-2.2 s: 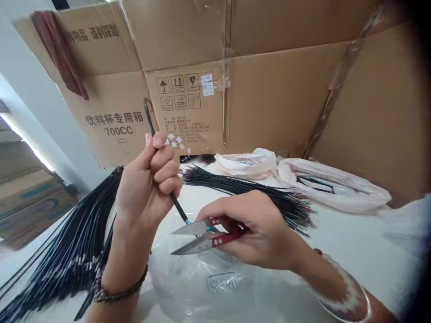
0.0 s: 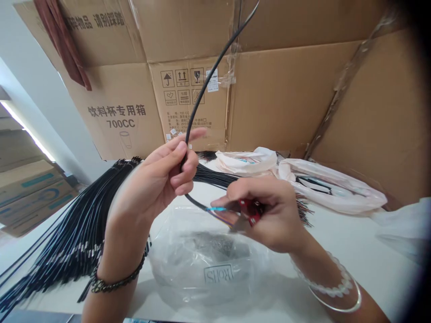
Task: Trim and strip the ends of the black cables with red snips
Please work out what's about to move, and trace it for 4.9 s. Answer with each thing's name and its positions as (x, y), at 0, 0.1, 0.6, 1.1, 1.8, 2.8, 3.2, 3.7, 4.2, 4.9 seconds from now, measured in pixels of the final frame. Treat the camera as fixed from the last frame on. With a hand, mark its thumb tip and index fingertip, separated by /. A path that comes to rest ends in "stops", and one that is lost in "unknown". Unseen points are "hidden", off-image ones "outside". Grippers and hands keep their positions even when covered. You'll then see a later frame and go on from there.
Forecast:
red-handled thread snips: (248, 210) (248, 195) (236, 162) (253, 158) (259, 159) (319, 141) (291, 135) (331, 129) (276, 140) (282, 141)
black cable: (189, 130) (185, 150) (200, 170) (216, 173) (222, 167) (199, 164) (208, 169) (205, 171) (203, 172) (203, 163)
blue foil wrap piece: (218, 209) (223, 192) (220, 171) (234, 171) (249, 165) (301, 139) (284, 135) (323, 130) (275, 141) hidden
left hand: (190, 143)/(203, 133) (188, 142)/(178, 120) (204, 164)/(200, 170) (211, 176)/(211, 189) (215, 171)/(221, 170) (200, 166)/(195, 187) (212, 175)/(215, 184) unknown
right hand: (212, 224)/(227, 220) (212, 203)/(231, 201) (217, 173)/(219, 172) (232, 176)/(234, 178) (234, 170)/(231, 165) (287, 136)/(297, 151) (277, 137)/(279, 140) (316, 129)/(315, 134) (269, 146)/(274, 144) (264, 128)/(256, 130)

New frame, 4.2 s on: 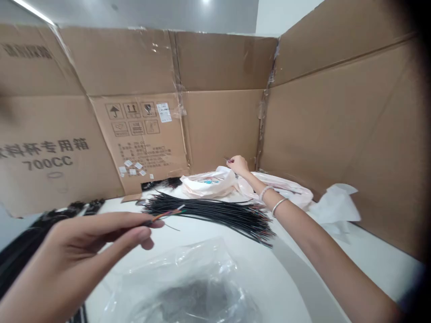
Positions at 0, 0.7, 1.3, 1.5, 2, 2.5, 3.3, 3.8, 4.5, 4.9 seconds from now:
red-handled thread snips: (229, 161) (225, 170) (191, 190) (185, 188) (204, 181) (192, 203) (199, 189) (187, 195) (185, 210) (185, 211)
black cable: (148, 223) (143, 214) (156, 229) (159, 234) (137, 210) (135, 212) (157, 215) (143, 212) (136, 211) (137, 213)
left hand: (148, 229)/(146, 228) (151, 218)/(154, 216) (158, 231)/(164, 245) (158, 233)/(159, 256) (129, 212)/(115, 172) (133, 216)/(143, 183) (153, 226)/(174, 189) (146, 214)/(154, 195) (135, 214)/(144, 200) (138, 214)/(144, 202)
right hand: (224, 167)/(228, 165) (207, 162)/(204, 161) (153, 224)/(178, 226) (157, 215)/(176, 230) (186, 185)/(182, 188) (163, 222)/(175, 202) (164, 215)/(173, 213) (171, 200)/(182, 192) (165, 220)/(183, 213) (167, 221)/(185, 220)

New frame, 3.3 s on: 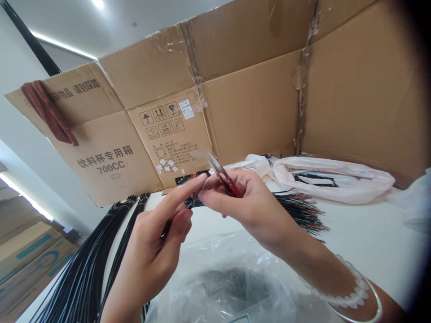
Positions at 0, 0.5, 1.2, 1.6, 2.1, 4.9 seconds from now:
red-handled thread snips: (224, 177) (213, 184) (213, 199) (213, 200) (214, 202) (230, 141)
black cable: (187, 203) (175, 201) (169, 200) (170, 201) (171, 201) (112, 195)
left hand: (186, 213)/(200, 179) (178, 203)/(184, 186) (169, 203)/(175, 190) stops
right hand: (192, 202)/(201, 201) (197, 188)/(209, 181) (194, 208)/(211, 202) (196, 209)/(214, 208) (197, 208)/(212, 208) (211, 133)/(205, 150)

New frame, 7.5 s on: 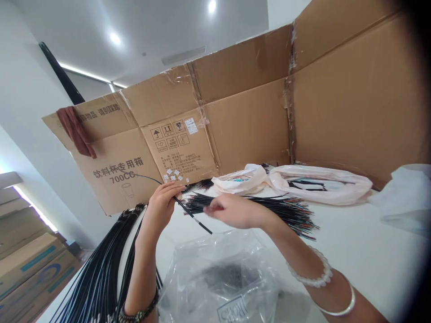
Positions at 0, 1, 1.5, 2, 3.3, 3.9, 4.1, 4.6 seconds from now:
red-handled thread snips: (212, 209) (265, 258) (326, 177) (279, 179) (213, 219) (206, 214) (209, 219) (220, 191)
black cable: (168, 191) hidden hidden hidden (182, 192) (180, 193) (181, 192) (181, 210)
short black cable jacket piece: (205, 228) (250, 260) (322, 178) hidden hidden hidden hidden hidden
right hand: (199, 210)/(212, 219) (249, 265)/(286, 283) (316, 175)/(322, 171) (267, 180)/(273, 187) (207, 205)/(193, 190) (206, 202)/(193, 174) (207, 205)/(191, 181) (206, 190)/(207, 189)

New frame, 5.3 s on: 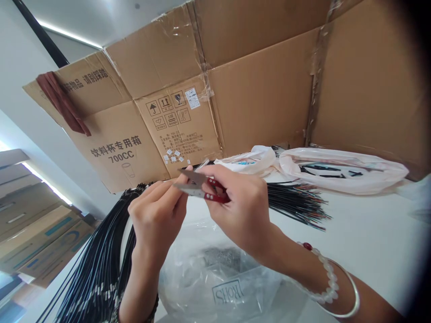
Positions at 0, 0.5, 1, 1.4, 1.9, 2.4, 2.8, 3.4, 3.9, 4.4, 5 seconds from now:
red-handled thread snips: (203, 187) (235, 151) (212, 163) (220, 162) (216, 171) (214, 170) (213, 187) (226, 166) (230, 163) (231, 162) (221, 169)
black cable: (178, 190) (174, 179) (184, 178) (186, 182) (180, 187) (177, 201) (186, 209) (183, 188) (191, 180) (192, 183) (191, 204)
left hand: (183, 186)/(190, 189) (175, 180)/(183, 167) (179, 186)/(192, 168) (181, 184)/(193, 178) (178, 187)/(185, 199) (177, 204)/(186, 210) (186, 210)/(190, 219) (182, 189)/(192, 184) (193, 181)/(200, 183) (194, 188)/(195, 183) (191, 208)/(193, 202)
right hand: (206, 181)/(199, 183) (201, 162)/(210, 164) (192, 183)/(198, 182) (192, 184)/(196, 181) (189, 190)/(185, 185) (180, 205)/(188, 201) (191, 217)/(196, 210) (194, 176)/(200, 184) (199, 170)/(214, 182) (199, 174)/(219, 185) (181, 204)/(203, 197)

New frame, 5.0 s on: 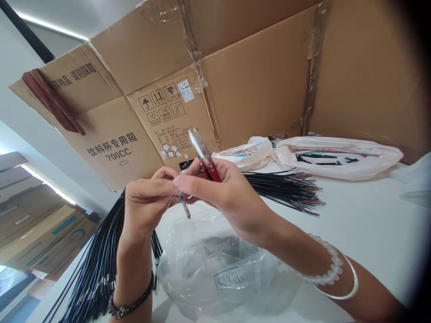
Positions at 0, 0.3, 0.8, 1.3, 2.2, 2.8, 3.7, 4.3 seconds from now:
red-handled thread snips: (205, 159) (195, 178) (185, 190) (185, 190) (207, 157) (203, 177) (228, 257) (186, 254)
black cable: (179, 195) (178, 218) (164, 231) (157, 226) (162, 192) (170, 196) (154, 192) (165, 194)
left hand: (181, 199)/(183, 194) (177, 206)/(182, 206) (177, 205)/(177, 200) unknown
right hand: (166, 195)/(189, 187) (161, 223)/(183, 209) (154, 237)/(178, 217) (151, 242)/(175, 220) (170, 178)/(190, 190) (162, 192)/(217, 207) (175, 224)/(190, 203) (184, 215)/(179, 216)

